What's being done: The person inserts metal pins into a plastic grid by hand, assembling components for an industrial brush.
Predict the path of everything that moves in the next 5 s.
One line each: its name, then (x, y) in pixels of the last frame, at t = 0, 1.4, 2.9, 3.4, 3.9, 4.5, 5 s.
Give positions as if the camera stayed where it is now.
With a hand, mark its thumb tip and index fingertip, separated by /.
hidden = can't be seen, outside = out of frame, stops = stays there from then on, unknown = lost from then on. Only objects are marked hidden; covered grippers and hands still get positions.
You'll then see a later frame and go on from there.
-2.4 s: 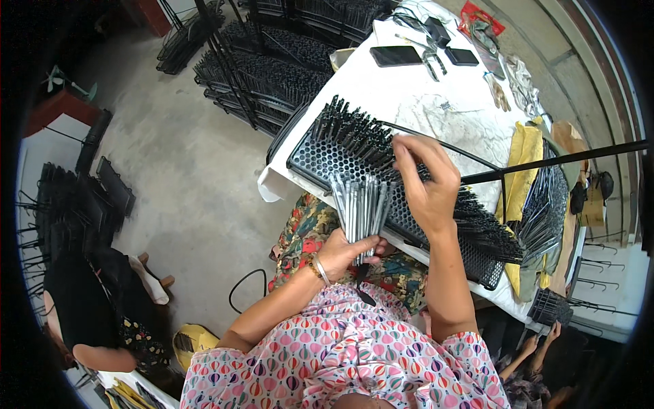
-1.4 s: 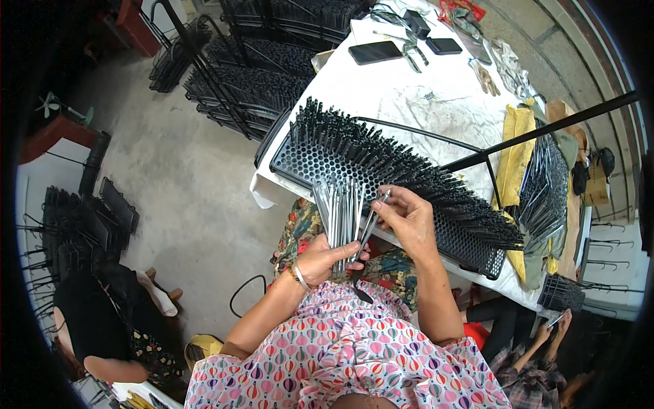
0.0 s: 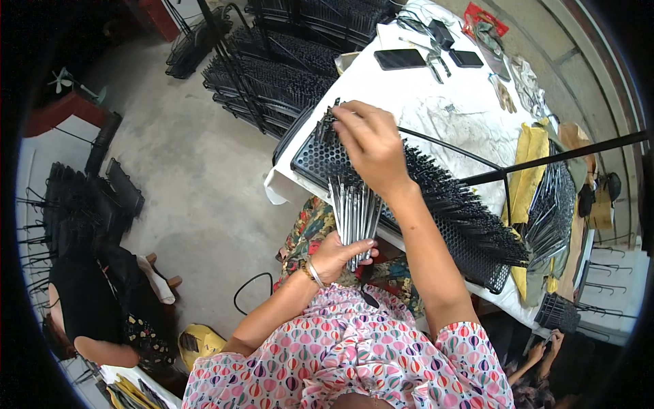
silver metal pin: hidden hidden (380, 214) (381, 220) (365, 126) (350, 122) hidden
right hand: (345, 126)/(344, 112) (361, 125)/(362, 112) (388, 200)/(394, 186) (392, 195)/(390, 189) (369, 131)/(376, 118) (351, 125)/(358, 114) (339, 135)/(345, 125)

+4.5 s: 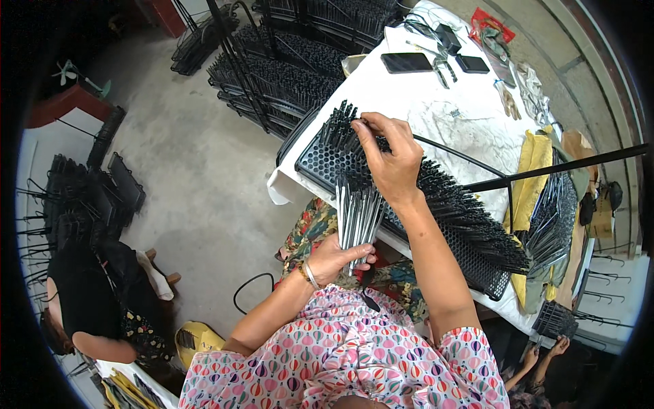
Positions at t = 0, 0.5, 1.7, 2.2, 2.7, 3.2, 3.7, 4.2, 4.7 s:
silver metal pin: hidden hidden hidden hidden (378, 227) (382, 226) (386, 227) (406, 208) hidden
right hand: (358, 127)/(365, 116) (346, 137)/(352, 127) (411, 215)/(411, 206) (392, 236)/(395, 227) (384, 211)/(381, 212) (390, 210)/(386, 206) (396, 207)/(393, 201) (426, 204)/(427, 195) (381, 268)/(376, 256)

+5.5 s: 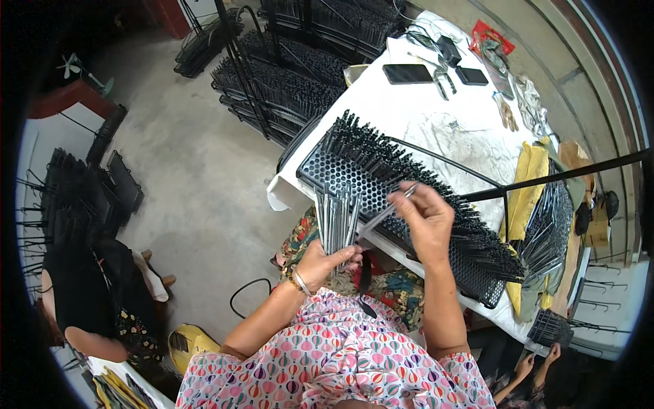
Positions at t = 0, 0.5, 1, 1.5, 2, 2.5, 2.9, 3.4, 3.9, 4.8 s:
bundle of silver metal pins: (337, 226) (343, 225) (352, 226) (349, 225) (347, 223) (346, 222) (350, 223) (344, 222) stops
silver metal pin: (386, 212) (364, 147) (371, 145) (366, 147) hidden hidden hidden hidden hidden hidden
silver metal pin: hidden hidden hidden hidden hidden (382, 222) (405, 185) (381, 151) hidden hidden
right hand: (398, 197)/(400, 185) (364, 151)/(364, 137) (370, 147)/(373, 134) (364, 152)/(366, 135) (399, 170)/(404, 156) (390, 205)/(388, 201) (415, 180)/(425, 161) (379, 155)/(387, 135) (381, 161)/(381, 147) (381, 248)/(378, 238)

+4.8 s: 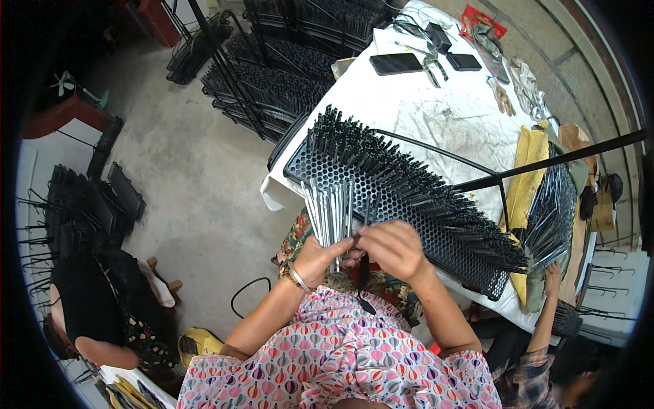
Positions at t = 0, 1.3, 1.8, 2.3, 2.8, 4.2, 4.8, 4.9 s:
bundle of silver metal pins: (330, 218) (337, 219) (336, 220) (335, 223) (341, 220) (344, 221) stops
silver metal pin: hidden hidden hidden (375, 219) (384, 169) hidden hidden hidden
right hand: (371, 245)/(367, 235) (366, 158)/(365, 142) (379, 163)/(379, 150) (381, 191)/(381, 191) (391, 165)/(396, 158) (365, 167)/(364, 154) (398, 190)/(398, 179) (393, 210)/(392, 199)

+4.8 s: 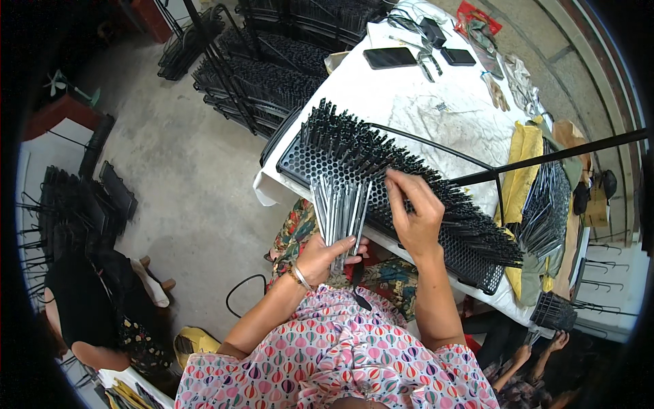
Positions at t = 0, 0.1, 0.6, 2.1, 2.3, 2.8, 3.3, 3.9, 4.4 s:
silver metal pin: hidden hidden hidden hidden (370, 220) (396, 180) (401, 169) (399, 172) (397, 174)
right hand: (393, 185)/(393, 173) (389, 205)/(387, 194) (367, 257)/(358, 244) (385, 190)/(393, 181) (376, 199)/(382, 190) (405, 177)/(415, 170) (403, 172)/(412, 163) (402, 175)/(408, 162) (396, 178)/(407, 163)

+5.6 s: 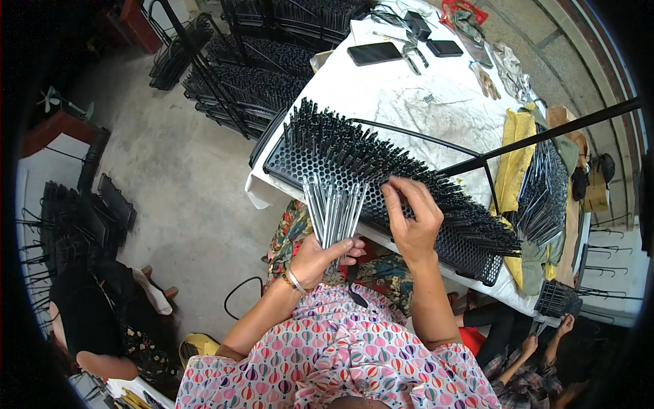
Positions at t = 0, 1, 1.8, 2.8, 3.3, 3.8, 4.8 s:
bundle of silver metal pins: (334, 218) (340, 220) (344, 220) (342, 217) (342, 217) (347, 218) (352, 221)
silver metal pin: hidden (396, 189) (390, 174) hidden hidden hidden hidden
left hand: (350, 242)/(355, 237) (358, 244)/(364, 235) (357, 244)/(362, 240) (357, 239)/(364, 236) (358, 241)/(365, 238) (363, 244)/(367, 238) (366, 251)/(370, 245)
right hand: (385, 192)/(393, 180) (405, 186)/(409, 178) (394, 180)/(399, 166) (374, 260)/(370, 249) (377, 273)/(367, 262) (377, 272)/(370, 266) (382, 283)/(373, 276)

